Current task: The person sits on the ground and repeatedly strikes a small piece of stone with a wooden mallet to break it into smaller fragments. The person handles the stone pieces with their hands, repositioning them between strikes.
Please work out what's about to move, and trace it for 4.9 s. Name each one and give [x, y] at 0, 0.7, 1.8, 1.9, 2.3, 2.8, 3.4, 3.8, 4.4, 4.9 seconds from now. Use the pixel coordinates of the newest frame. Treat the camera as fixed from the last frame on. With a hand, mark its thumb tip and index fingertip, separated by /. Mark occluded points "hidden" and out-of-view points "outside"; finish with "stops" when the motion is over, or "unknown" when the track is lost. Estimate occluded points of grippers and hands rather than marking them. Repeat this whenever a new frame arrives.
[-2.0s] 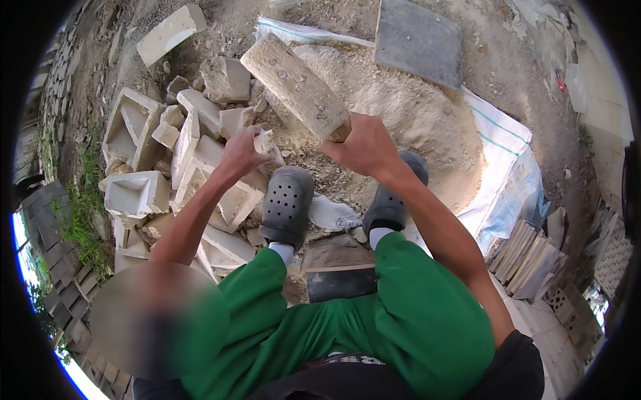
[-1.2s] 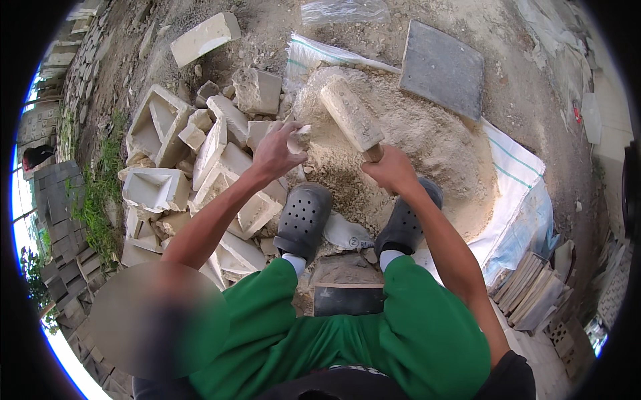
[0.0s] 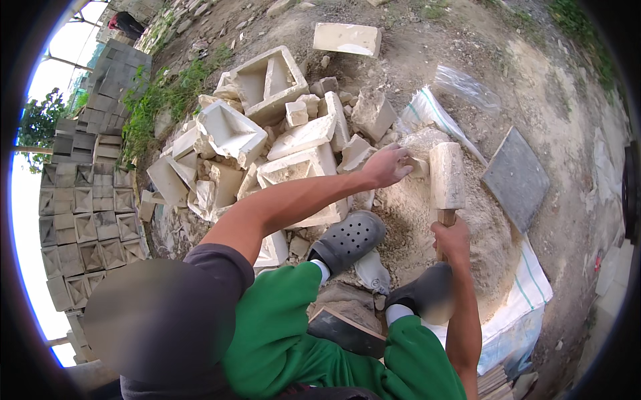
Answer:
wooden mallet: [447, 185] [448, 193] [438, 196] [441, 192] [451, 191] [445, 192] [435, 187] [427, 192] [440, 176] [453, 176]
small pale stone piece: [418, 167] [417, 168] [417, 168] [416, 171] [414, 169] [409, 165] [406, 163] [402, 170] [411, 150] [411, 166]
left hand: [411, 168]/[409, 156] [408, 181]/[408, 170] [417, 176]/[410, 164] [413, 178]/[406, 165] [411, 175]/[404, 163] [406, 170]/[398, 158] [403, 170]/[394, 160] [399, 178]/[394, 163] [412, 159]/[402, 149] [410, 171]/[403, 165]
right hand: [434, 224]/[438, 225] [436, 232]/[442, 231] [424, 224]/[427, 225] [425, 229]/[429, 231] [431, 217]/[435, 218] [427, 222]/[435, 221] [422, 220]/[425, 225] [415, 226]/[421, 224] [426, 212]/[427, 218] [430, 212]/[433, 218]

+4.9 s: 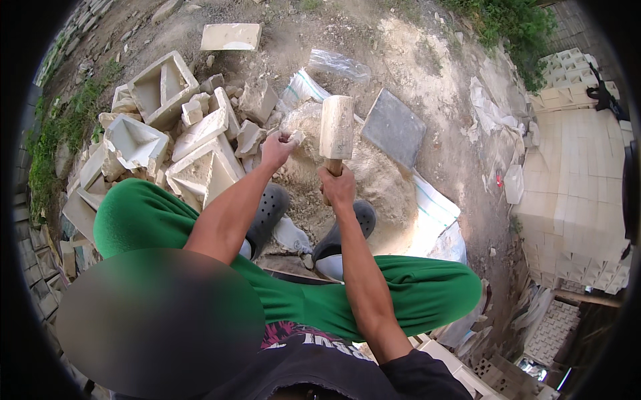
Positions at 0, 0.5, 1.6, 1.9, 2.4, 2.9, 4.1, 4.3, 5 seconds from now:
wooden mallet: [335, 136] [330, 137] [328, 125] [312, 147] [308, 149] [339, 124] [347, 117] [332, 140] [325, 145]
right hand: [323, 168]/[327, 174] [317, 171]/[320, 175] [314, 155]/[317, 162] [304, 177]/[307, 183] [300, 182]/[304, 185] [322, 159]/[324, 165] [324, 154]/[325, 160] [315, 172]/[319, 178] [315, 177]/[317, 181]

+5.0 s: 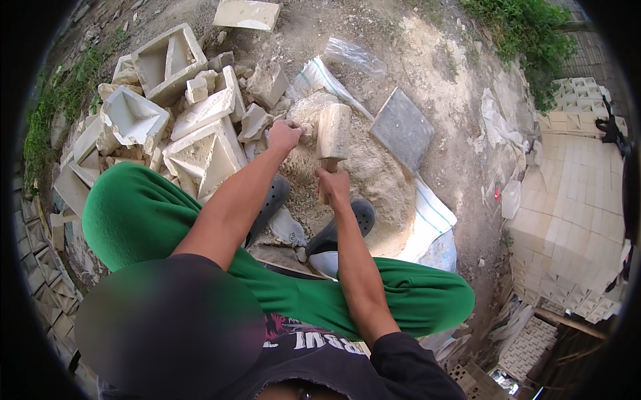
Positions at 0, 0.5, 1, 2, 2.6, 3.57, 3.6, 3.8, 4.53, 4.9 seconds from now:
wooden mallet: [333, 139] [331, 137] [326, 136] [332, 132] [347, 121] [334, 128] [339, 127] [328, 137] [333, 137] [351, 122]
right hand: [318, 171]/[320, 175] [319, 169]/[320, 177] [319, 170]/[324, 175] [320, 164]/[324, 171] [330, 155]/[332, 161] [322, 162]/[327, 166] [323, 159]/[327, 163] [319, 166]/[325, 170] [321, 170]/[324, 175] [330, 154]/[332, 159]

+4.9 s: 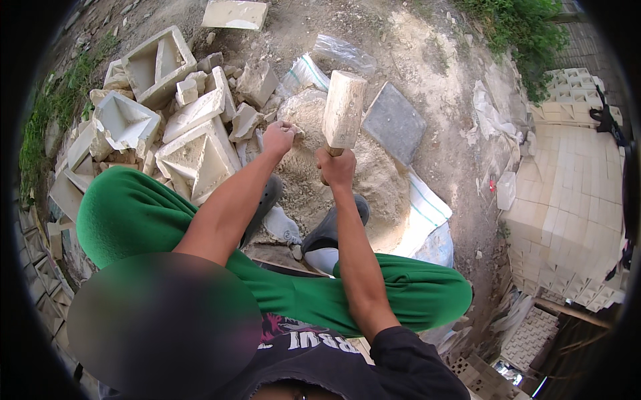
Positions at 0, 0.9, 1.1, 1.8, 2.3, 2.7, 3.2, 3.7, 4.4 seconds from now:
wooden mallet: [342, 118] [320, 127] [333, 122] [321, 127] [326, 127] [316, 132] [314, 141] [317, 141] [328, 127]
right hand: [321, 151]/[324, 156] [308, 162]/[313, 167] [308, 156]/[313, 161] [311, 159]/[315, 164] [315, 159]/[318, 164] [303, 163]/[307, 168] [302, 170]/[306, 177] [303, 171]/[307, 176] [310, 157]/[315, 161]

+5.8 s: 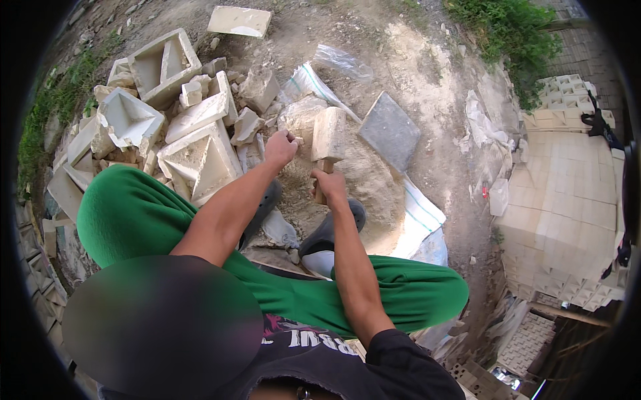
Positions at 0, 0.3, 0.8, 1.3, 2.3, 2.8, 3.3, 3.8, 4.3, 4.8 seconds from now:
wooden mallet: [327, 141] [339, 125] [318, 143] [315, 144] [314, 146] [311, 149] [311, 148] [331, 123] [316, 140] [316, 138]
right hand: [314, 173]/[316, 178] [324, 164]/[328, 169] [307, 177]/[310, 183] [305, 175]/[308, 180] [303, 174]/[306, 179] [299, 178]/[303, 183] [303, 174]/[308, 179] [314, 155]/[318, 159] [306, 173]/[309, 180] [309, 170]/[313, 174]

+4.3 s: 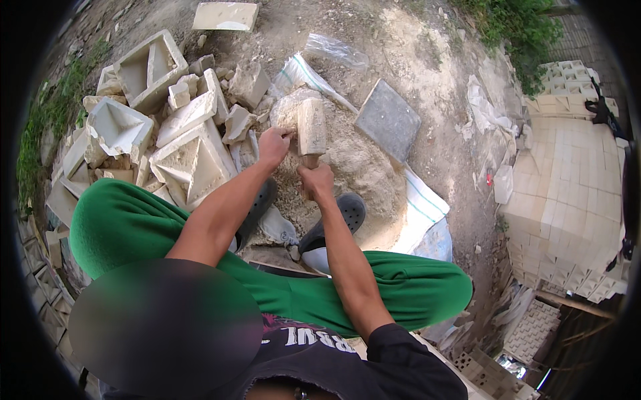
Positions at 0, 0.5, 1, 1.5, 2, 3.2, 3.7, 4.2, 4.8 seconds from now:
left hand: [291, 134]/[290, 129] [291, 135]/[291, 130] [289, 134]/[288, 128] [288, 135]/[286, 131] [291, 135]/[290, 130] [269, 130]/[267, 130] [265, 144]/[261, 143] [276, 159]/[272, 153] [273, 163]/[272, 159]

